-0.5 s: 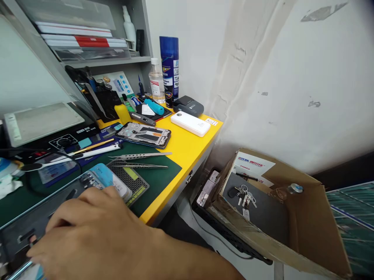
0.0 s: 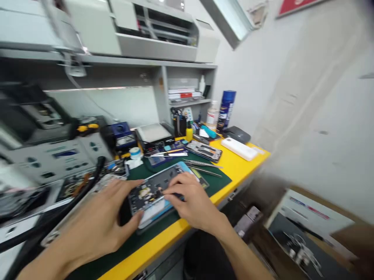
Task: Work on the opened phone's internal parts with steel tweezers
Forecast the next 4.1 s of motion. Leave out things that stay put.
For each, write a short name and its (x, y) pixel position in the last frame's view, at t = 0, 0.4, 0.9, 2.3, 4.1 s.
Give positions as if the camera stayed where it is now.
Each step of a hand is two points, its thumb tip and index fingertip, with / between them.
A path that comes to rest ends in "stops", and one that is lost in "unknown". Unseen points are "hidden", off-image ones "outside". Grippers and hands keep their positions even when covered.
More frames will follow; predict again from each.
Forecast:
opened phone with exposed circuit board: (157, 191) (144, 189) (143, 188) (107, 164) (108, 164)
flat blue and white plastic case: (161, 204) (161, 204) (161, 204) (155, 192) (164, 193)
black perforated screw tray: (196, 180) (196, 180) (196, 180) (196, 180) (153, 182)
right hand: (154, 196)/(153, 195) (157, 193)/(152, 198) (157, 193)/(152, 199) (151, 168)/(154, 173) (179, 207)/(159, 180)

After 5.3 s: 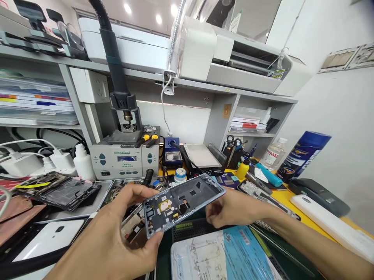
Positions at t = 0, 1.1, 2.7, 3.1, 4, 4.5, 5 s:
steel tweezers: hidden hidden hidden hidden (279, 250) (269, 236) (336, 276)
black perforated screw tray: (210, 231) (216, 222) stops
right hand: (204, 226)/(210, 225) outside outside outside (293, 223)/(292, 234) (276, 241)/(278, 238) (291, 236)/(277, 215)

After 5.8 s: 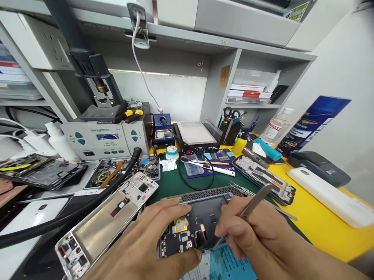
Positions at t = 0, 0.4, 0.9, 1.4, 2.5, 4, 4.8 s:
steel tweezers: (244, 213) (245, 218) (236, 219) (238, 221) (231, 219) (232, 218) (230, 222)
right hand: (225, 225)/(225, 241) (222, 232)/(221, 242) (217, 228)/(215, 241) (216, 230)/(216, 244) (211, 225)/(219, 249) (217, 222)/(221, 250) (211, 228)/(222, 260)

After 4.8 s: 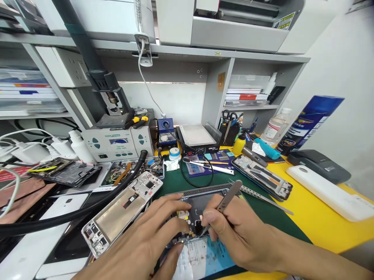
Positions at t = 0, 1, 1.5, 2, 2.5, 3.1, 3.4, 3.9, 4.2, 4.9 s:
opened phone with exposed circuit board: (196, 214) (203, 215) (204, 211) (207, 221) (207, 221) (198, 215) (199, 214) stops
steel tweezers: (221, 208) (226, 187) (228, 187) (235, 187) (231, 187) (235, 210) (236, 216) (240, 219) (240, 217) (238, 215)
left hand: (173, 233)/(193, 225) (198, 220)/(201, 224) (194, 219)/(202, 226) (182, 203)/(185, 217) (185, 213)/(190, 223) (181, 238)/(197, 233) (176, 237)/(197, 244) (179, 238)/(204, 248) (181, 236)/(204, 245) (180, 234)/(207, 245)
right hand: (204, 212)/(215, 239) (211, 175)/(210, 198) (216, 170)/(213, 195) (217, 191)/(209, 203) (210, 194)/(214, 213) (212, 221)/(219, 236) (213, 228)/(217, 243) (214, 232)/(213, 239) (215, 234)/(214, 242) (215, 230)/(220, 244)

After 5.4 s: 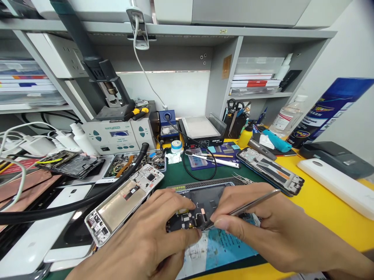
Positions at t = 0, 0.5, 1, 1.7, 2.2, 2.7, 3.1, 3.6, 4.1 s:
opened phone with exposed circuit board: (202, 208) (202, 207) (202, 208) (201, 207) (201, 207) (201, 207) (197, 204) stops
steel tweezers: (243, 208) (241, 208) (241, 206) (236, 207) (234, 205) (234, 200) (231, 201) (240, 208) (235, 200)
left hand: (179, 229)/(208, 240) (178, 227)/(211, 237) (181, 229)/(206, 239) (181, 229)/(195, 246) (179, 230)/(203, 242) (178, 231)/(204, 245) (188, 229)/(201, 238) (194, 220)/(198, 212) (193, 223)/(196, 216)
right hand: (218, 223)/(223, 237) (216, 222)/(223, 238) (216, 217)/(228, 235) (212, 217)/(225, 233) (211, 212)/(225, 234) (211, 207)/(224, 229) (208, 205)/(223, 231) (213, 221)/(222, 232) (213, 210)/(220, 225)

